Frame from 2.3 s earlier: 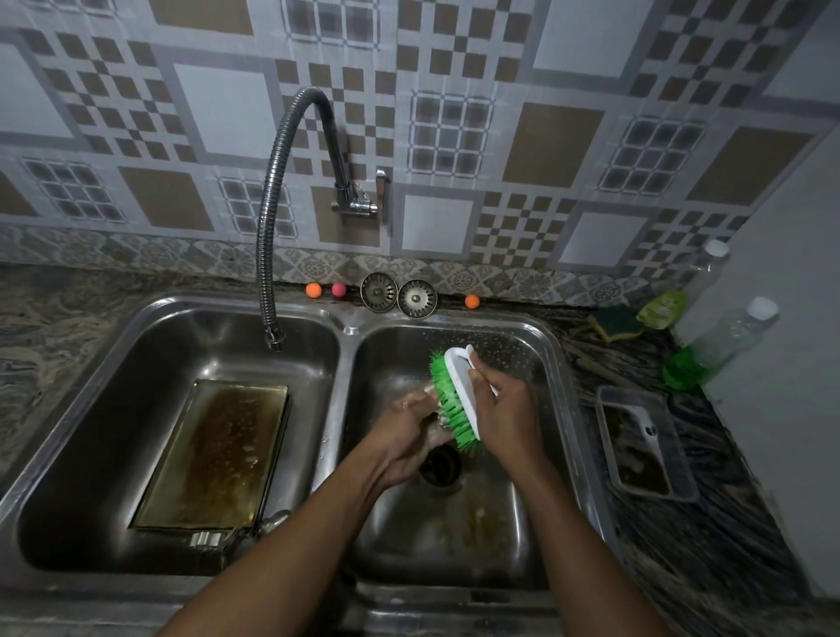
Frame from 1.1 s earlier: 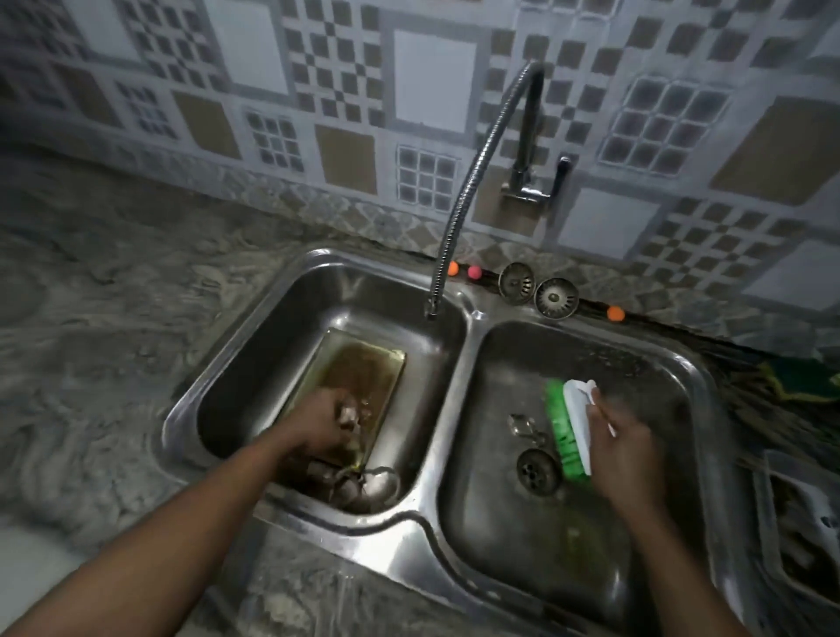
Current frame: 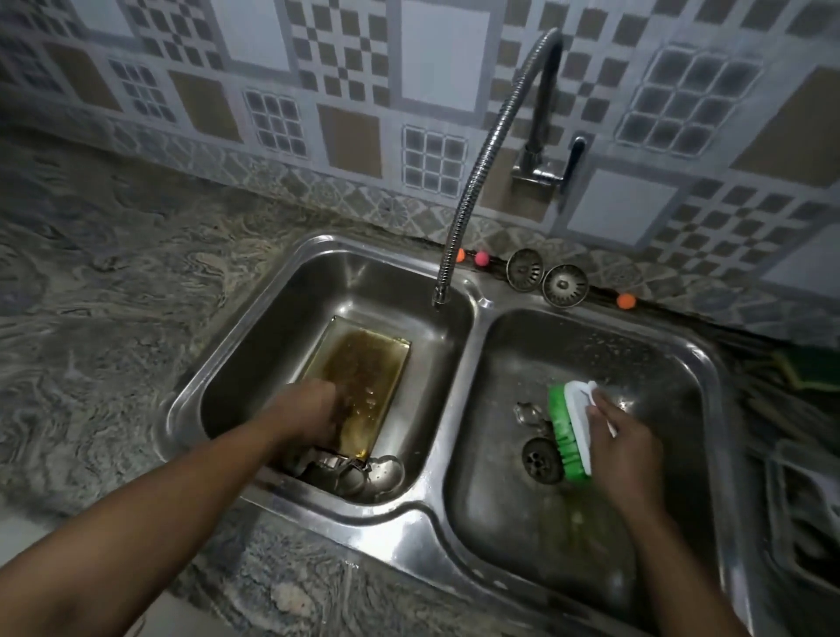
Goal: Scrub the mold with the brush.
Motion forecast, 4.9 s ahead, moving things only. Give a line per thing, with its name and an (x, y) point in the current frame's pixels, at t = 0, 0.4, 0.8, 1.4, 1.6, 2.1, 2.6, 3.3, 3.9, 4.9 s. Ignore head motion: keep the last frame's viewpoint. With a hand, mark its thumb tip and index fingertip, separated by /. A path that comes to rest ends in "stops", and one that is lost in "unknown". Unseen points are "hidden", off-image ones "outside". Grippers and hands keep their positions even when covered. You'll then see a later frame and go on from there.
green and white scrub brush: (572, 429) (609, 439) (619, 461) (610, 435) (719, 431) (813, 513) outside (613, 431) (598, 412) (594, 403)
small metal cookie-cutter mold: (530, 415) (530, 415) (530, 415) (549, 412) (564, 418) (587, 447) (593, 446) (581, 452) (563, 415) (563, 420)
left hand: (335, 423)/(338, 410) (526, 424)/(523, 404) (550, 432)/(550, 417) (553, 415)/(550, 408) (570, 419)/(573, 414) (603, 453)/(606, 451) (611, 450)/(611, 459) (606, 443)/(637, 456) (576, 415)/(599, 416) (586, 396)/(607, 403)
right hand: (591, 410)/(591, 392) (632, 423)/(632, 404) (638, 446)/(637, 428) (628, 422)/(627, 404) (746, 420)/(752, 401) outside/(836, 473) outside (648, 412)/(647, 375) (638, 399)/(637, 361) (619, 386)/(622, 353)

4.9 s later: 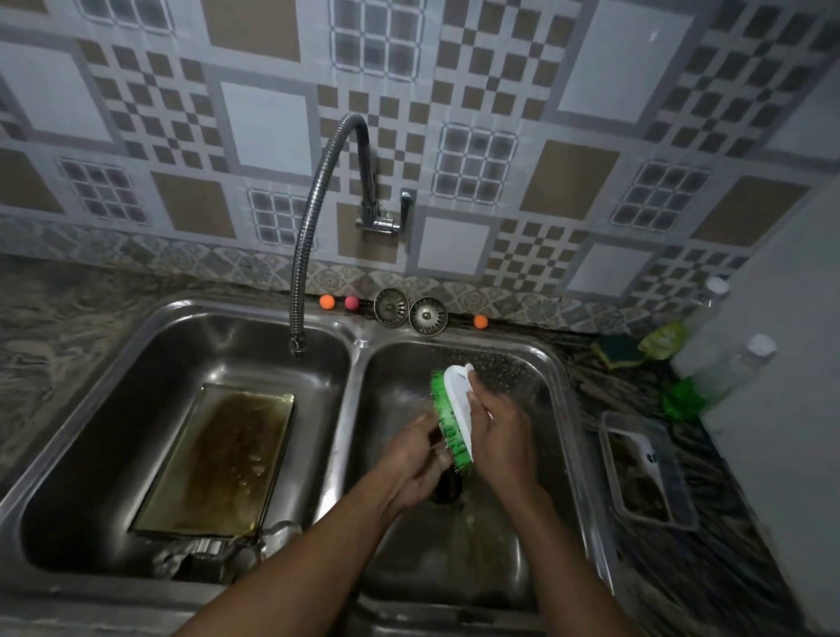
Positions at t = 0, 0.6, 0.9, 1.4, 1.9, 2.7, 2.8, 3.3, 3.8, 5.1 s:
green and white scrub brush: (454, 415) (453, 423) (449, 422) (439, 410) (451, 414) (465, 401) (455, 421) (455, 419) (462, 401) (453, 413)
small metal cookie-cutter mold: (438, 437) (425, 418) (424, 419) (426, 419) (432, 420) (436, 426) (423, 417) (433, 417) (437, 417) (431, 428)
left hand: (449, 411)/(469, 412) (420, 397)/(448, 400) (425, 398)/(434, 384) (441, 392)/(453, 380) (444, 410)/(445, 388) (451, 445)/(450, 404) (442, 445)/(440, 396) (452, 424)/(450, 387) (451, 427)/(452, 395) (454, 449)/(451, 414)
right hand: (470, 395)/(468, 367) (467, 403)/(465, 371) (464, 405)/(461, 372) (461, 394)/(460, 361) (468, 392)/(469, 364) (482, 388)/(476, 357) (469, 401)/(460, 370) (471, 394)/(468, 373) (479, 377)/(478, 356) (462, 388)/(458, 357)

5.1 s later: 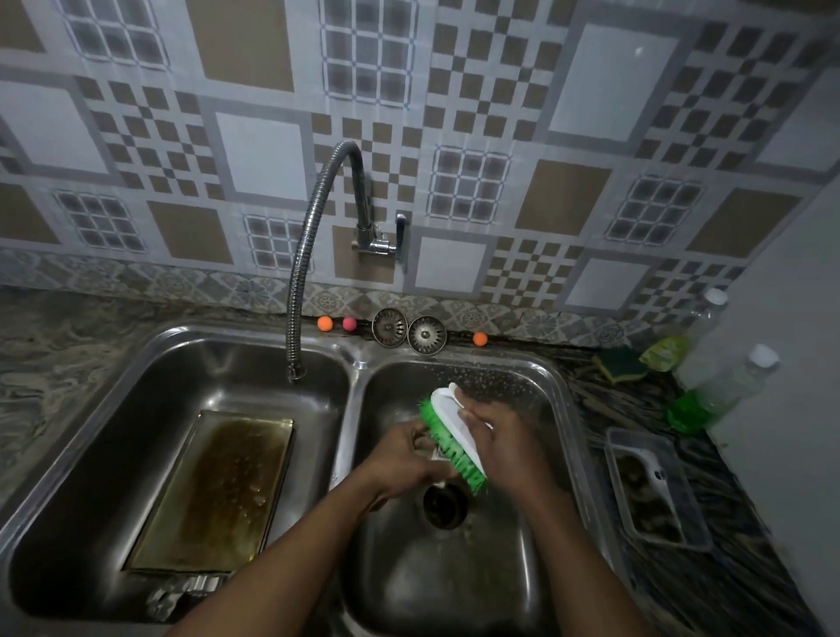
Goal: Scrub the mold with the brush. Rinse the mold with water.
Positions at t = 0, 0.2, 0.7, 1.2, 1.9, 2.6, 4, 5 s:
green and white scrub brush: (454, 437) (470, 418) (464, 425) (495, 464) (661, 526) (686, 608) hidden hidden
small metal cookie-cutter mold: (432, 453) (441, 449) (436, 439) (452, 456) (521, 494) (522, 517) (220, 510) hidden
left hand: (456, 474)/(453, 437) (460, 469)/(453, 424) (453, 454)/(444, 415) (472, 465)/(468, 432) (530, 513)/(533, 476) (538, 542)/(530, 502) (220, 539)/(229, 505) (249, 545)/(252, 504)
right hand: (462, 411)/(457, 379) (485, 397)/(486, 373) (480, 403)/(481, 381) (511, 445)/(511, 416) (685, 514)/(677, 477) (703, 601)/(695, 556) (259, 497)/(250, 489) (297, 472)/(294, 463)

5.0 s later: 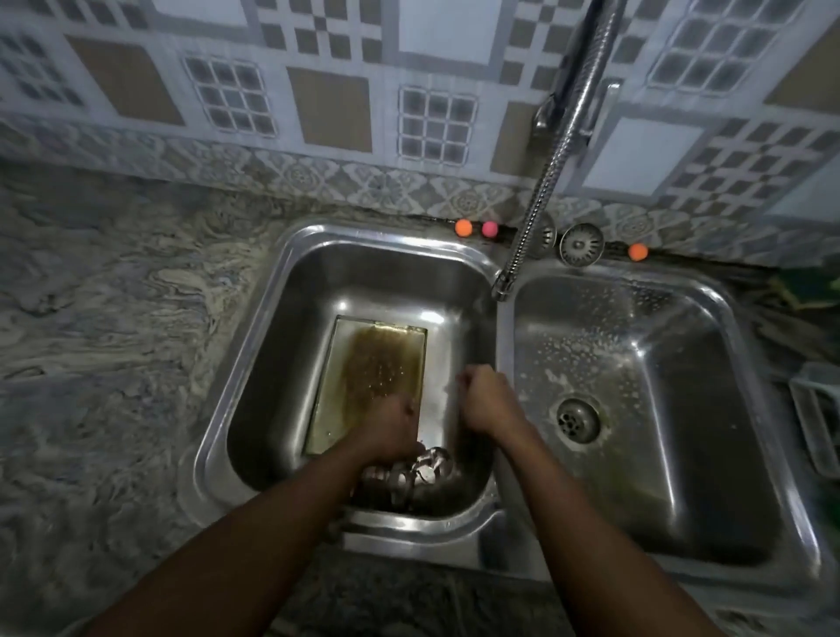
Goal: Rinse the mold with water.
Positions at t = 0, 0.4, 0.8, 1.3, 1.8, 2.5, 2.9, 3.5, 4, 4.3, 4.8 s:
small metal cookie-cutter mold: hidden hidden hidden hidden hidden hidden hidden (406, 475) (485, 328) (502, 328) (480, 325)
chrome faucet lever: (608, 105) (608, 105) (604, 112) (602, 109) (593, 159) (594, 147) stops
left hand: (424, 449)/(416, 412) (502, 327)/(475, 292) (509, 304)/(495, 279) (508, 296)/(497, 278) (510, 303)/(500, 284) (479, 321)/(482, 349) (418, 427)/(409, 427) (399, 463)/(391, 444) (474, 310)/(483, 315) (506, 304)/(504, 320) (473, 323)/(479, 319)
right hand: (465, 387)/(455, 377) (602, 202)/(599, 191) (609, 127)/(616, 99) (616, 113)/(606, 100) (611, 169)/(601, 152) (515, 334)/(504, 326) (434, 410)/(431, 415) (416, 451)/(419, 449) (503, 323)/(498, 315) (515, 324)/(500, 334) (483, 317)/(479, 318)

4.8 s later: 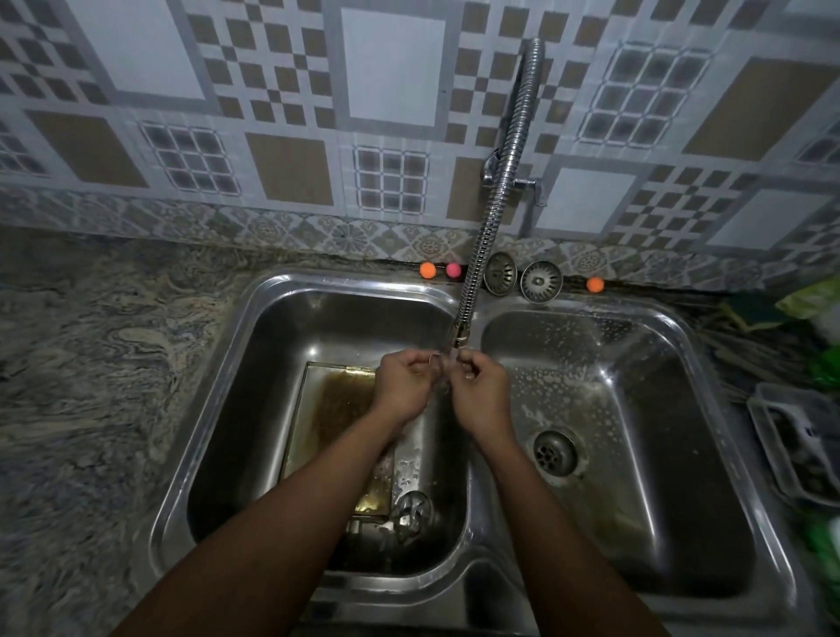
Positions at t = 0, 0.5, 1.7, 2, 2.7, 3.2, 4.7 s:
small metal cookie-cutter mold: (446, 366) (450, 365) (451, 369) (442, 365) (473, 382) (452, 369) (459, 372)
left hand: (440, 364)/(445, 360) (434, 366)/(437, 351) (450, 364)/(448, 355) (431, 353)/(436, 342) (465, 360)/(472, 354) (445, 355)/(450, 347) (464, 354)/(461, 354)
right hand: (448, 359)/(444, 360) (456, 358)/(448, 345) (470, 361)/(459, 350) (458, 359)/(447, 357) (494, 355)/(483, 377) (466, 352)/(451, 363) (465, 353)/(461, 375)

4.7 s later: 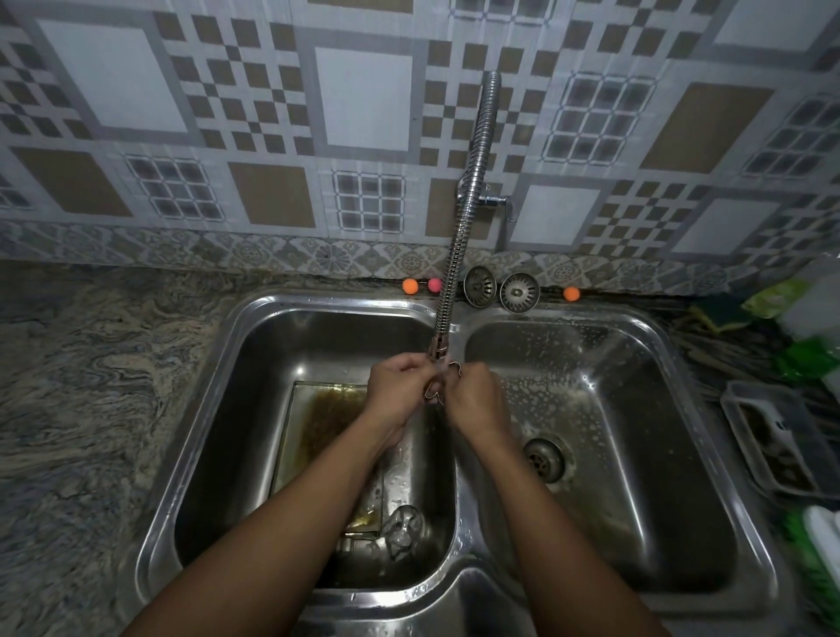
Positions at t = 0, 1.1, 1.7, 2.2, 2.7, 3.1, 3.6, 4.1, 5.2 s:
small metal cookie-cutter mold: (440, 382) (542, 518) (536, 522) (504, 536) stops
small metal cookie-cutter mold: hidden hidden hidden hidden hidden (401, 530) (436, 374) (431, 387) (431, 370)
left hand: (445, 364)/(442, 365) (527, 499)/(517, 496) (507, 521)/(504, 517) (427, 434)/(431, 432) (393, 527)/(387, 515) (392, 528)/(377, 507) (434, 353)/(442, 353) (434, 365)/(431, 348) (423, 366)/(424, 356)
right hand: (447, 364)/(444, 386) (546, 531)/(545, 527) (535, 538)/(530, 527) (460, 423)/(450, 421) (399, 514)/(404, 511) (405, 499)/(406, 491) (446, 354)/(448, 363) (444, 370)/(434, 385) (432, 358)/(426, 349)

